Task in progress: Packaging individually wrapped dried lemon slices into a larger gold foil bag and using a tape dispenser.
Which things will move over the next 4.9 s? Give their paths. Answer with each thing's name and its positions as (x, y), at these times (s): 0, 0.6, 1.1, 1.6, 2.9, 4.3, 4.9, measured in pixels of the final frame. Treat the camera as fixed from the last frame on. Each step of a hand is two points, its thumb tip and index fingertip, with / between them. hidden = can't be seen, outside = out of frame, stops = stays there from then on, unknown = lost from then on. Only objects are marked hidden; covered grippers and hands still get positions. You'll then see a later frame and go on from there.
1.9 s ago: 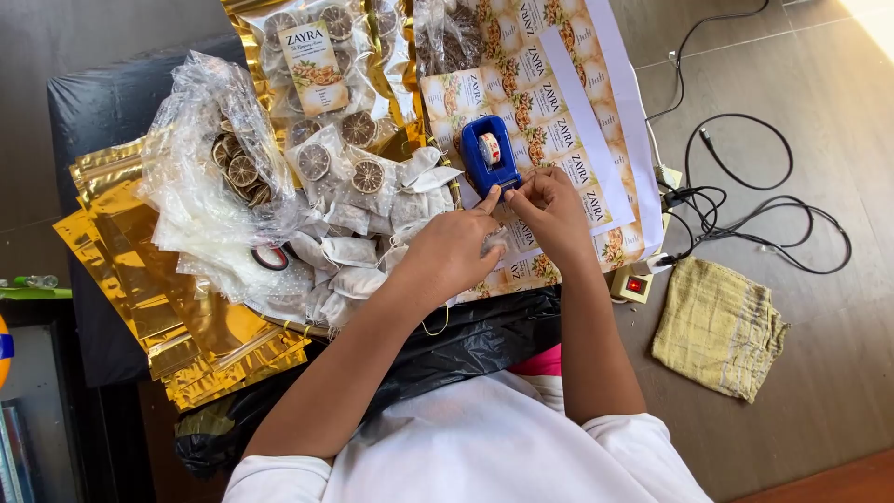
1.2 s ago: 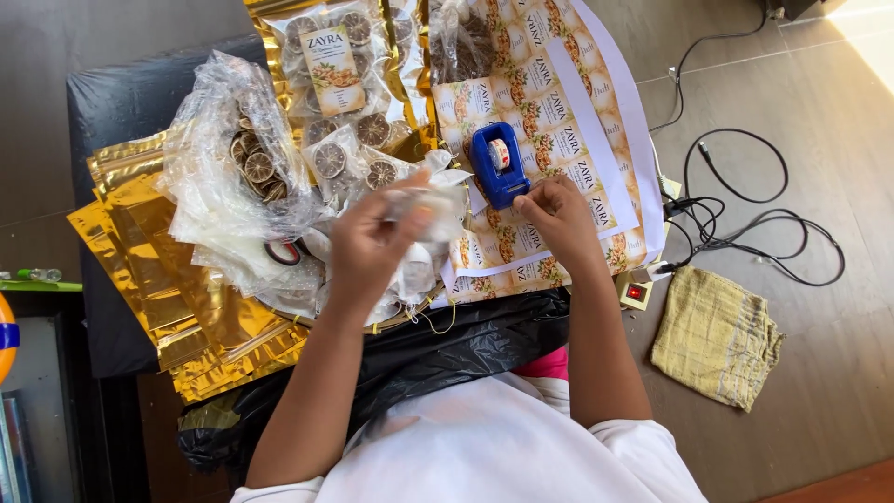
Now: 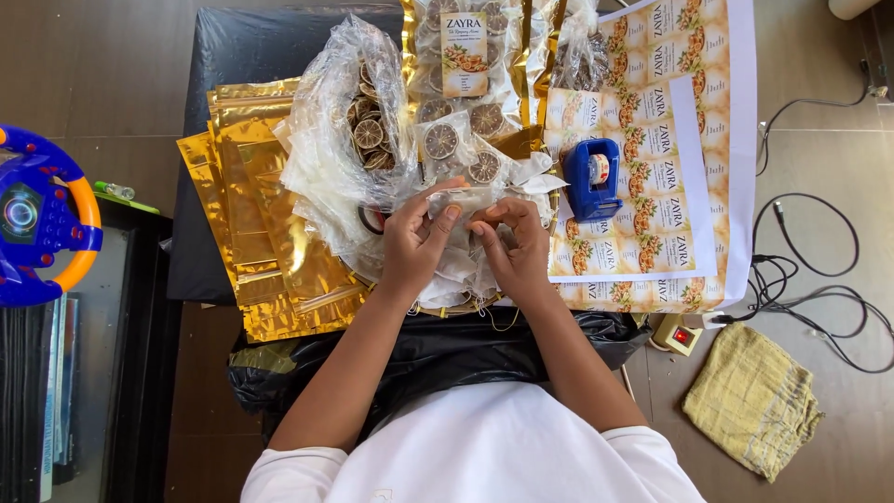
left hand: (456, 206)/(460, 182) (461, 214)/(467, 190) (459, 218)/(467, 192) (459, 222)/(460, 201) stops

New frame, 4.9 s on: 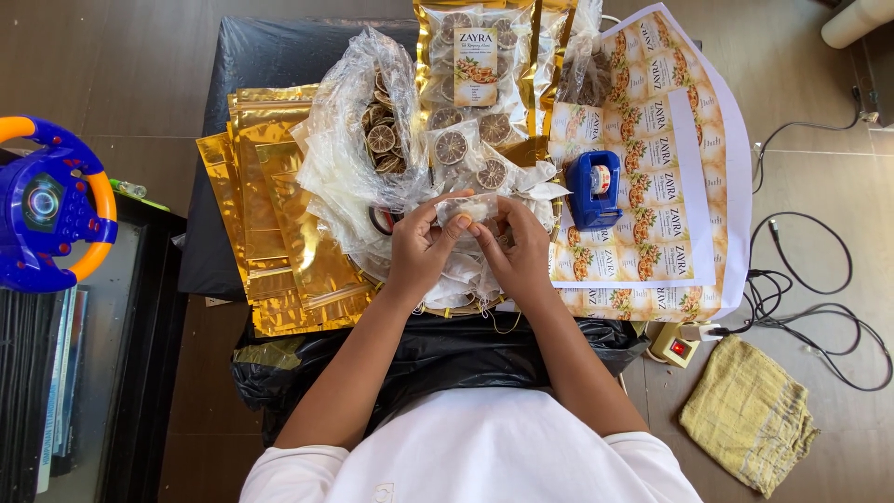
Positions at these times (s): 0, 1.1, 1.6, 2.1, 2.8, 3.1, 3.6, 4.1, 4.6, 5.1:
clear sachet with tea bag and lemon slice: (467, 211) (468, 209) (474, 212) (458, 211) (473, 221) (473, 221) (474, 220) (473, 222) (476, 226) (511, 198)
left hand: (463, 217)/(465, 197) (468, 215)/(469, 197) (478, 222)/(462, 178) (468, 224)/(453, 194) (477, 222)/(478, 211) (477, 225)/(476, 214) (480, 229)/(477, 210) (466, 223)/(450, 230) (473, 229)/(460, 232) (350, 224)/(363, 196)
right hand: (469, 225)/(486, 205) (471, 224)/(486, 207) (480, 228)/(496, 211) (479, 246)/(465, 222) (489, 225)/(492, 227) (490, 224)/(493, 229) (492, 220)/(490, 217) (492, 221)/(497, 229) (479, 235)/(487, 223) (515, 203)/(528, 185)

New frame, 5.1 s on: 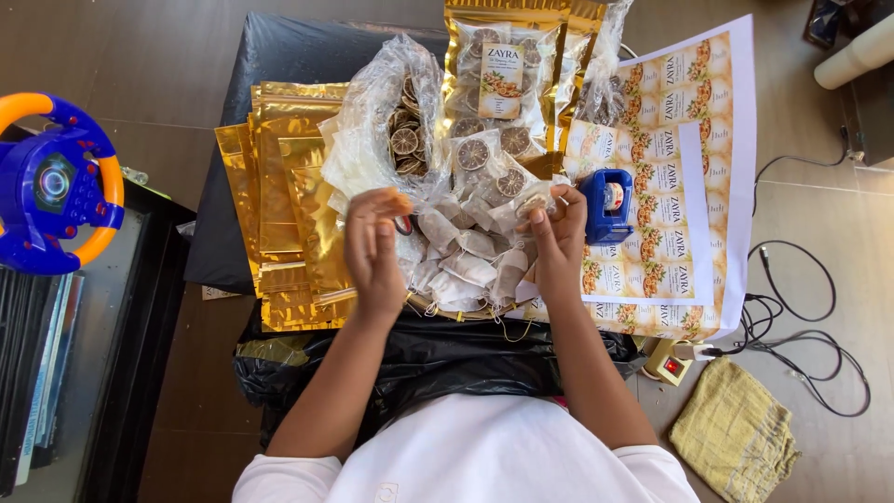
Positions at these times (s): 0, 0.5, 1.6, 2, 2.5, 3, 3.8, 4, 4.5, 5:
clear sachet with tea bag and lemon slice: (535, 207) (507, 191) (511, 129) stops
small clear plastic sachet: hidden hidden hidden hidden hidden hidden hidden (377, 219) (374, 209) (437, 247)
left hand: (384, 221)/(396, 194) (288, 226)/(299, 210) (435, 279)/(449, 265) (302, 231)/(311, 218) (269, 239)/(264, 223) (298, 241)/(286, 229) (358, 242)/(349, 209) (368, 238)/(358, 210) (374, 231)/(368, 221) (467, 267)/(452, 210)
right hand: (539, 211)/(552, 195) (507, 193)/(525, 167) (511, 137)/(530, 130) (420, 203)/(421, 176) (329, 298)/(323, 262) (330, 290)/(327, 265) (380, 218)/(376, 216) (381, 222)/(385, 222) (381, 217)/(395, 227) (435, 240)/(446, 246)

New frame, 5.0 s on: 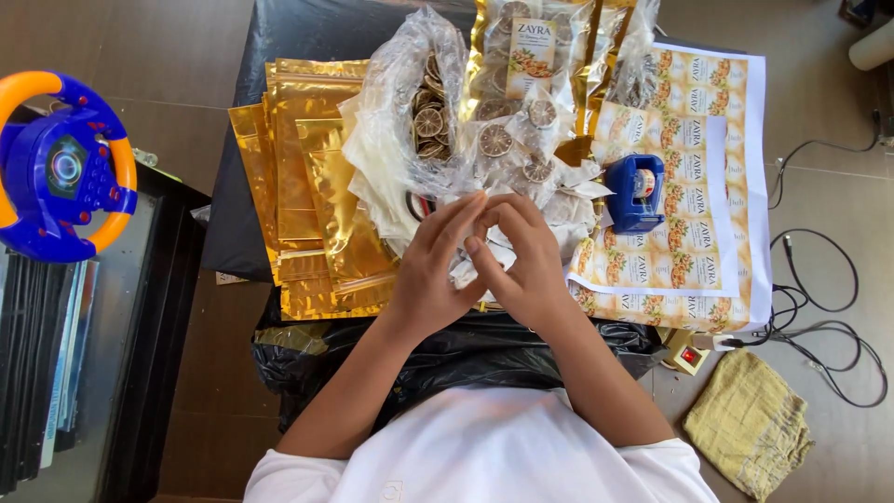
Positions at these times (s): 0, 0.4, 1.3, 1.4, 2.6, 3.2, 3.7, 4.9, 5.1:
small clear plastic sachet: (468, 240) (468, 200) (461, 195) (461, 194) (461, 195) (478, 203) (474, 203) (490, 213) (495, 216)
white tea bag: hidden hidden hidden (516, 234) (525, 205) (533, 196) (525, 203) (514, 211) (521, 222)
left hand: (497, 260)/(485, 201) (491, 201)/(485, 195) (451, 193)/(451, 202) (450, 195)/(450, 206) (454, 194)/(453, 204) (473, 205)/(470, 214) (486, 204)/(481, 203) (498, 222)/(490, 197) (498, 221)/(493, 195)
right hand: (468, 234)/(478, 240) (542, 196)/(555, 178) (494, 241)/(501, 222) (502, 229)/(504, 223) (535, 206)/(534, 191) (530, 203)/(542, 185) (531, 207)/(541, 186) (506, 234)/(535, 201) (507, 226)/(517, 208)

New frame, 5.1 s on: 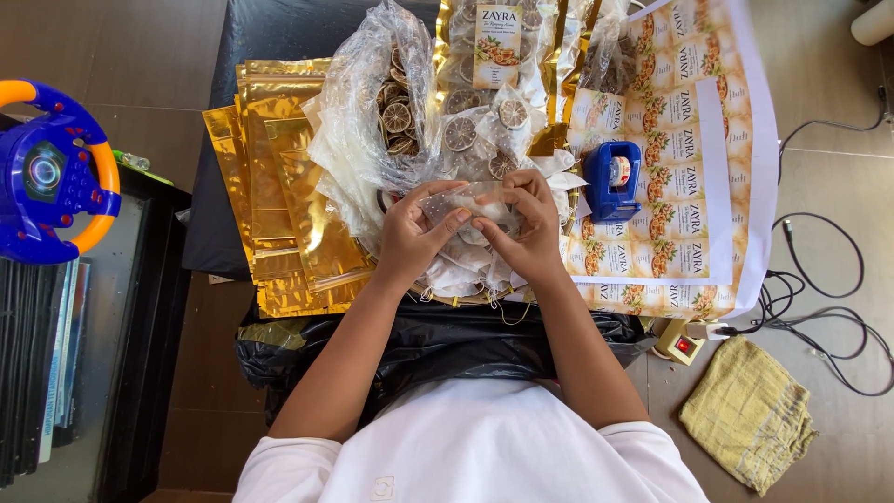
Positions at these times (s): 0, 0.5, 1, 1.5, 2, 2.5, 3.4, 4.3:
small clear plastic sachet: (461, 205) (465, 205) (465, 210) (481, 221) (485, 226) (456, 195) (471, 211) (449, 199)
white tea bag: (487, 211) (447, 205) (441, 210) (463, 237) (475, 234) (449, 206) (462, 215) (446, 199)
left hand: (464, 211)/(458, 184) (466, 217)/(457, 191) (464, 213)/(452, 182) (498, 264)/(491, 223) (500, 281)/(492, 201) (452, 214)/(433, 180) (469, 226)/(451, 184) (450, 215)/(421, 157)
right hand: (473, 215)/(483, 197) (472, 212)/(478, 207) (471, 214)/(475, 200) (503, 199)/(505, 199) (502, 205)/(512, 205) (507, 199)/(506, 181) (486, 231)/(489, 193) (533, 185)/(527, 153)

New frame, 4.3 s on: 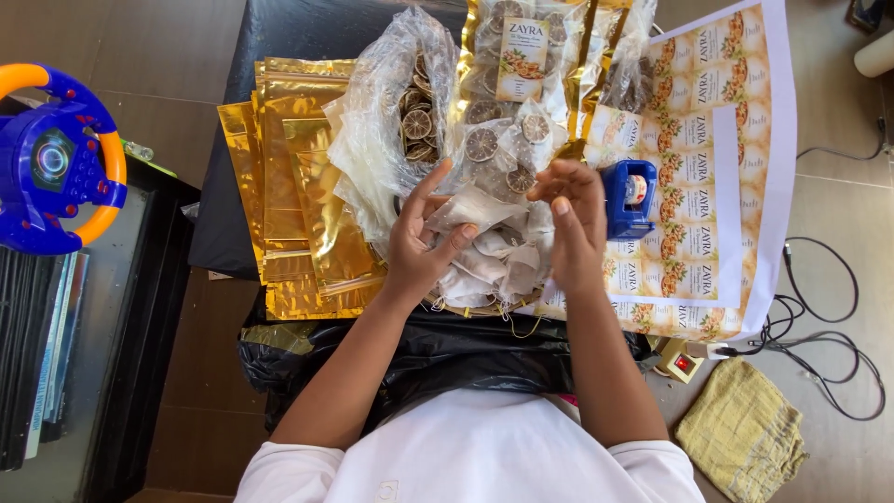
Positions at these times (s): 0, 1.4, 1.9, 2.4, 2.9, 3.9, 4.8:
small clear plastic sachet: (472, 211) (482, 226) (482, 226) (485, 224) (480, 220) (494, 208) (506, 219)
white tea bag: (469, 211) (477, 226) (477, 227) (480, 225) (475, 222) (485, 214) (502, 221)
dried lemon slice: hidden hidden hidden (438, 97) (441, 97) (516, 210) (501, 227)
left hand: (472, 228)/(446, 168) (483, 232)/(484, 208) (483, 234)/(484, 210) (483, 232)/(483, 209) (482, 231)/(481, 206) (492, 229)/(478, 171) (497, 230)/(494, 203)
right hand: (559, 202)/(552, 169) (448, 123)/(434, 112) (462, 113)/(430, 105) (442, 102)/(429, 94) (449, 103)/(446, 85) (512, 217)/(521, 203) (500, 227)/(514, 215)

